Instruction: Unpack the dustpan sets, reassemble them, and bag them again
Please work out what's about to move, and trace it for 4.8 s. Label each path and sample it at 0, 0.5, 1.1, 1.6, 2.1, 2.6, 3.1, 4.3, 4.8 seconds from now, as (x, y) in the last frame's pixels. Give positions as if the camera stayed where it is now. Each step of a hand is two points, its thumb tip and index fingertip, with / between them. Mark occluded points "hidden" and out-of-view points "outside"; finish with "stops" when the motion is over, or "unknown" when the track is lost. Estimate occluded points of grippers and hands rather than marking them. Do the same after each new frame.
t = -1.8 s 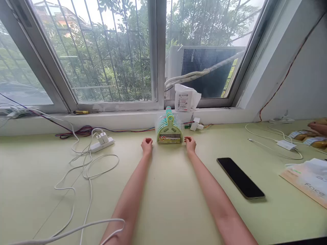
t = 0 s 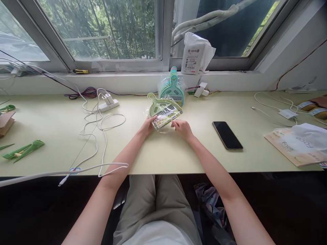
light green dustpan: (165, 111) (168, 113) (169, 113) (166, 117) (166, 121) (169, 120) (173, 116) (163, 124) (165, 129)
green hand brush with grey bristles: (165, 111) (168, 113) (169, 113) (166, 117) (166, 121) (169, 120) (173, 116) (162, 124) (165, 128)
colorful paper label strip: (167, 118) (171, 120) (174, 119) (173, 121) (173, 124) (175, 123) (178, 120) (205, 105) (205, 105)
clear plastic bag: (164, 113) (167, 114) (169, 114) (165, 117) (160, 120) (145, 117) (127, 105) stops
left hand: (157, 116)/(158, 114) (157, 116)/(161, 115) (158, 116)/(162, 116) (153, 112)/(155, 113) (157, 109)/(156, 108) (142, 108)/(140, 108) (128, 106)/(111, 100) (151, 118)/(154, 120) (158, 121)/(163, 123)
right hand: (172, 121)/(172, 128) (175, 118)/(176, 118) (178, 113)/(178, 112) (174, 115)/(175, 115) (173, 119)/(175, 116) (177, 118)/(177, 115) (180, 117)/(181, 115) (203, 113)/(199, 113) (169, 122)/(169, 125)

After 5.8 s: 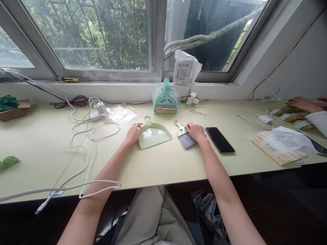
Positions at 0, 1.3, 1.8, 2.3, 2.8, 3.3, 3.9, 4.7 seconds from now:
light green dustpan: (154, 135) (154, 134) (159, 136) (171, 136) (173, 136) stops
green hand brush with grey bristles: (185, 135) (186, 135) (187, 133) (174, 137) stops
left hand: (141, 127)/(143, 125) (142, 127)/(143, 128) (147, 132)/(145, 139) (161, 139)/(163, 142) (155, 135)/(158, 127) (155, 136)/(160, 135) (155, 137)/(159, 136) (154, 133)/(158, 132)
right hand: (187, 126)/(187, 128) (181, 129)/(184, 129) (183, 127)/(185, 127) (172, 132)/(173, 131) (168, 135)/(169, 133) stops

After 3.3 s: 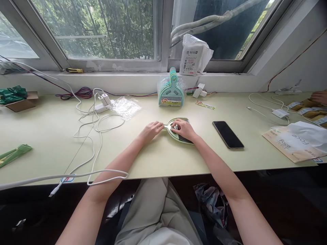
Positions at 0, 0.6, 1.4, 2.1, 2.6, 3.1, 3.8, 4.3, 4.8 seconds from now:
light green dustpan: (179, 131) (180, 130) (179, 131) (165, 115) (159, 113) (163, 115) (163, 118) (168, 120) (166, 114)
green hand brush with grey bristles: (178, 130) (178, 129) (178, 130) (165, 115) (159, 113) (163, 115) (163, 118) (168, 120) (166, 114)
colorful paper label strip: (205, 105) (205, 105) (205, 105) (205, 105) (202, 104) (202, 105) (177, 115) (171, 117) (169, 117)
left hand: (159, 129)/(164, 128) (159, 130)/(164, 129) (159, 126)/(163, 125) (161, 116)/(160, 113) (151, 110)/(153, 109) (155, 112)/(157, 110) (158, 117)/(156, 116) (164, 117)/(162, 117) (163, 120)/(159, 116)
right hand: (172, 129)/(172, 128) (171, 130)/(173, 129) (172, 128)/(173, 127) (172, 105)/(170, 104) (211, 106)/(208, 102) (194, 105)/(196, 103) (184, 118)/(182, 120) (174, 120)/(170, 120) (170, 125)/(165, 125)

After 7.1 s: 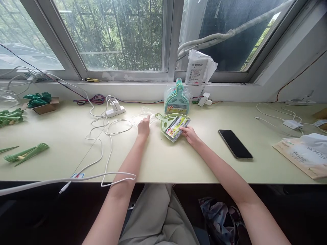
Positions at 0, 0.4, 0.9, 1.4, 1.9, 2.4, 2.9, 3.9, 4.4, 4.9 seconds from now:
light green dustpan: (173, 126) (172, 126) (172, 125) (173, 121) (178, 116) (180, 115) (180, 115) (180, 115) (181, 115) (178, 116)
green hand brush with grey bristles: (172, 125) (172, 125) (172, 124) (173, 120) (178, 116) (180, 115) (180, 115) (180, 115) (181, 115) (178, 116)
colorful paper label strip: (177, 128) (177, 128) (175, 128) (177, 125) (182, 122) (184, 121) (183, 122) stops
clear plastic bag: (142, 118) (148, 113) (152, 114) (153, 107) (168, 112) (174, 110) (174, 112) (176, 113) (178, 114) (177, 117)
left hand: (146, 124)/(150, 117) (150, 123)/(154, 113) (161, 120)/(157, 112) (155, 115)/(155, 112) (172, 122)/(175, 122) (177, 125)/(179, 124) (177, 126)/(176, 121) (174, 123)/(174, 120) (177, 125)/(178, 121) (175, 125)/(178, 122)
right hand: (179, 128)/(179, 126) (179, 128)/(179, 126) (176, 127)/(177, 126) (179, 125)/(178, 124) (183, 123)/(184, 122) stops

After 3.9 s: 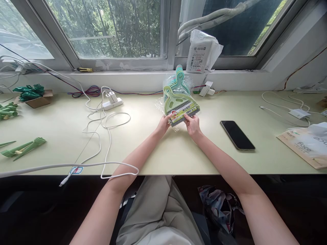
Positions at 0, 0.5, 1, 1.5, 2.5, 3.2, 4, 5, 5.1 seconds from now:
light green dustpan: (179, 106) (180, 106) (178, 107) (177, 108) (168, 110) (167, 112) (169, 114) (171, 115) (172, 115)
green hand brush with grey bristles: (179, 106) (180, 106) (178, 107) (177, 108) (168, 110) (167, 111) (169, 113) (171, 115) (172, 114)
colorful paper label strip: (183, 112) (184, 112) (181, 113) (181, 114) (170, 117) (167, 117) (170, 118) (172, 120) (173, 120)
clear plastic bag: (176, 103) (178, 105) (177, 108) (177, 109) (168, 113) (167, 113) (169, 115) (171, 117) (172, 116)
left hand: (173, 114)/(173, 111) (176, 116)/(177, 113) (174, 116)/(177, 114) (173, 119)/(172, 115) (162, 118)/(164, 116) (160, 118)/(162, 116) (165, 122)/(166, 119) (166, 124)/(168, 120) (167, 124)/(168, 120)
right hand: (184, 114)/(187, 113) (185, 113)/(187, 111) (183, 113)/(185, 111) (182, 115)/(185, 113) (184, 117)/(179, 120) (182, 116)/(179, 118) (183, 114)/(182, 115) stops

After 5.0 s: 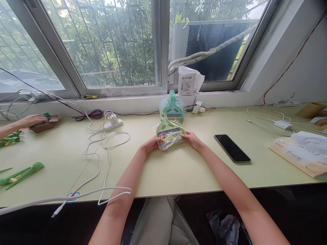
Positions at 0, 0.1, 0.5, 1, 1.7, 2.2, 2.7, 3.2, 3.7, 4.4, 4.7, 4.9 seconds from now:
light green dustpan: (169, 133) (170, 132) (174, 126) (172, 126) (171, 126) (171, 129) (171, 129) (173, 128) (177, 129) (187, 128) (208, 124) (213, 124)
green hand brush with grey bristles: (169, 132) (170, 132) (174, 125) (172, 126) (171, 126) (171, 129) (171, 129) (173, 128) (177, 129) (187, 128) (208, 123) (213, 122)
colorful paper label strip: (171, 137) (171, 137) (174, 130) (173, 131) (171, 133) (172, 135) (172, 135) (173, 134) (177, 135) (188, 134) (209, 128) (214, 127)
clear plastic bag: (169, 134) (170, 134) (174, 127) (172, 127) (171, 126) (171, 129) (171, 129) (173, 128) (177, 129) (187, 128) (208, 123) (213, 124)
left hand: (165, 141)/(166, 138) (165, 141)/(167, 137) (165, 132)/(160, 123) (165, 131)/(167, 134) (161, 130)/(154, 124) (164, 134)/(162, 130) (167, 137)/(163, 130) (166, 132)/(164, 131) (167, 137)/(166, 132) (158, 129)/(154, 125) (157, 130)/(156, 128) (159, 132)/(161, 132)
right hand: (180, 135)/(179, 132) (181, 136)/(179, 133) (183, 133)/(183, 130) (183, 134)/(183, 131) (179, 134)/(181, 131) (182, 135)/(182, 131) (179, 134)/(181, 130) (180, 134)/(180, 131) (185, 134)/(185, 131) (197, 131)/(196, 127) (217, 126)/(217, 123) (221, 126)/(225, 123)

